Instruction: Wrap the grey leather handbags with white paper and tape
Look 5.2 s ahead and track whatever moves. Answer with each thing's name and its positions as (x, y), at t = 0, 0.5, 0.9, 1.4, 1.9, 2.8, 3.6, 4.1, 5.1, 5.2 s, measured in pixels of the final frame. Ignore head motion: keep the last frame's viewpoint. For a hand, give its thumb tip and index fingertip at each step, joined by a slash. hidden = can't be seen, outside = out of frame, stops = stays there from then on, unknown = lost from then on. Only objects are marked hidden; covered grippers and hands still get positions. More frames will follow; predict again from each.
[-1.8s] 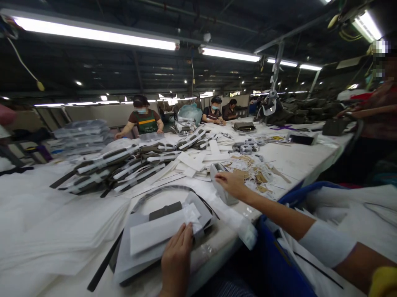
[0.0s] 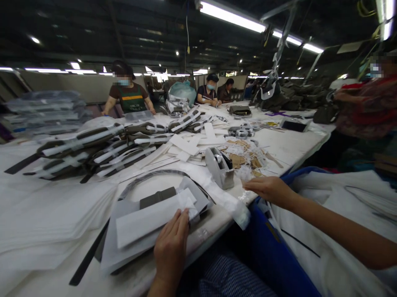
grey leather handbag with white wrapping: (155, 218) (153, 217) (156, 218) (156, 218) (156, 218) (157, 215) (159, 217) (156, 216) (151, 208) (148, 214)
piece of clear tape: (244, 187) (196, 206) (185, 206) (183, 206) (184, 206) hidden hidden hidden hidden hidden
left hand: (185, 223)/(188, 211) (186, 223)/(189, 213) (187, 223)/(188, 214) (186, 222)/(189, 214) (185, 223)/(188, 214) (183, 222)/(187, 212) (181, 223)/(188, 213) (161, 245)/(165, 220) (136, 251)/(134, 226) (140, 250)/(132, 227)
right hand: (250, 188)/(244, 189) (200, 214)/(206, 204) (191, 210)/(190, 202) (187, 210)/(187, 202) (187, 211)/(185, 199) (172, 198)/(169, 189) (206, 142)/(201, 140) (194, 216)/(179, 205) (168, 230)/(166, 222) (161, 240)/(157, 228)

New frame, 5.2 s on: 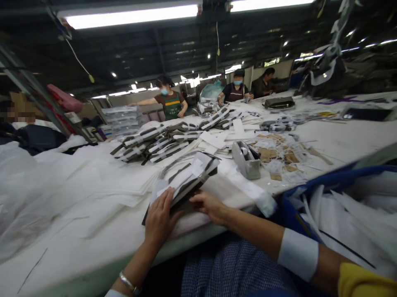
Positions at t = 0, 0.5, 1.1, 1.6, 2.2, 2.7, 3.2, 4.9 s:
grey leather handbag with white wrapping: (183, 181) (185, 180) (183, 175) (185, 163) (194, 186) (192, 186) (193, 185) (198, 186)
narrow white wrapping strip: hidden (229, 173) (219, 209) (203, 218) (210, 222) (178, 177) (172, 172) (198, 202)
left hand: (177, 206)/(173, 187) (172, 204)/(175, 187) (169, 198)/(169, 181) (175, 185)/(174, 171) (197, 200)/(201, 190) (199, 202)/(202, 192) (198, 202)/(202, 192) (192, 207)/(195, 194)
right hand: (191, 199)/(188, 192) (238, 184)/(230, 179) (213, 199)/(209, 187) (184, 201)/(179, 187) (185, 172)/(185, 170) (174, 172)/(176, 173) (165, 165)/(167, 167) (187, 181)/(187, 180)

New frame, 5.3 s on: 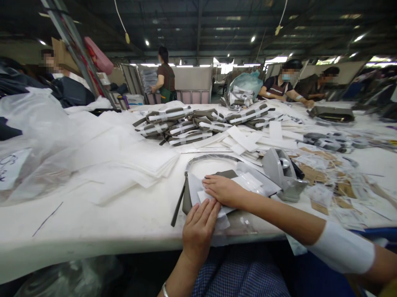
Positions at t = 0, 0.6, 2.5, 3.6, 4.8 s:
grey leather handbag with white wrapping: (226, 191) (229, 194) (237, 195) (226, 191) (228, 194)
narrow white wrapping strip: (217, 210) (216, 207) (214, 204) (214, 202) (216, 205)
right hand: (205, 192)/(203, 192) (229, 216)/(221, 215) (232, 227)/(221, 229) (214, 193)/(215, 192) (315, 161)/(308, 167)

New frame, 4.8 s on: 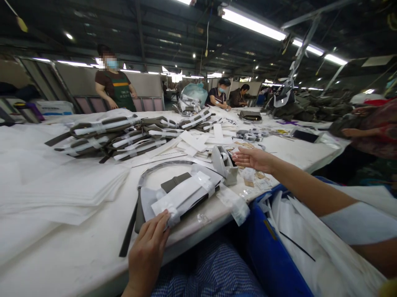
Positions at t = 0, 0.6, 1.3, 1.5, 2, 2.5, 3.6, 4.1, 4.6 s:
grey leather handbag with white wrapping: (180, 196) (179, 194) (171, 199) (169, 197) (170, 198) (175, 198) (182, 197) (176, 197) (171, 197)
piece of clear tape: (233, 158) (244, 185) (185, 210) (169, 211) (165, 212) (165, 211) hidden hidden hidden
right hand: (237, 151)/(234, 156) (241, 182)/(243, 183) (187, 215)/(192, 208) (174, 216)/(176, 207) (171, 212)/(171, 209) (171, 211)/(166, 205) (159, 205)/(153, 191) unknown

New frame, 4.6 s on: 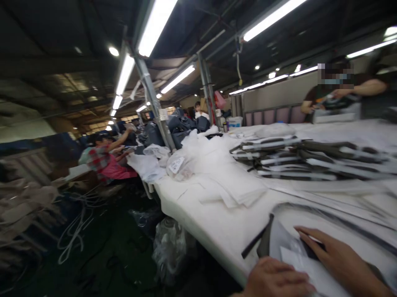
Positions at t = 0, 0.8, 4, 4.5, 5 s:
grey leather handbag with white wrapping: (310, 264) (307, 279) (280, 237) stops
left hand: outside (265, 214)/(257, 205) unknown
right hand: (300, 236)/(292, 230) outside unknown

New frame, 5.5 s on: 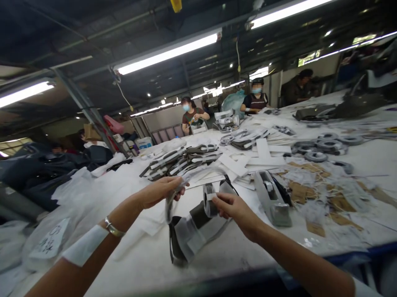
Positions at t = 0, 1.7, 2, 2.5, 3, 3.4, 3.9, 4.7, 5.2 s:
grey leather handbag with white wrapping: (200, 227) hidden hidden hidden (200, 212) (194, 217) (190, 218) stops
coiled wrapped shoulder strap: (209, 200) hidden hidden hidden (190, 184) (189, 186) (186, 180) (190, 176) (191, 178)
brown paper strip: hidden outside outside (389, 193) (309, 189) (197, 184) (182, 178) (164, 170) (169, 173)
right hand: (212, 198)/(208, 204) (249, 188)/(244, 182) (367, 190)/(365, 190) (394, 207)/outside unknown

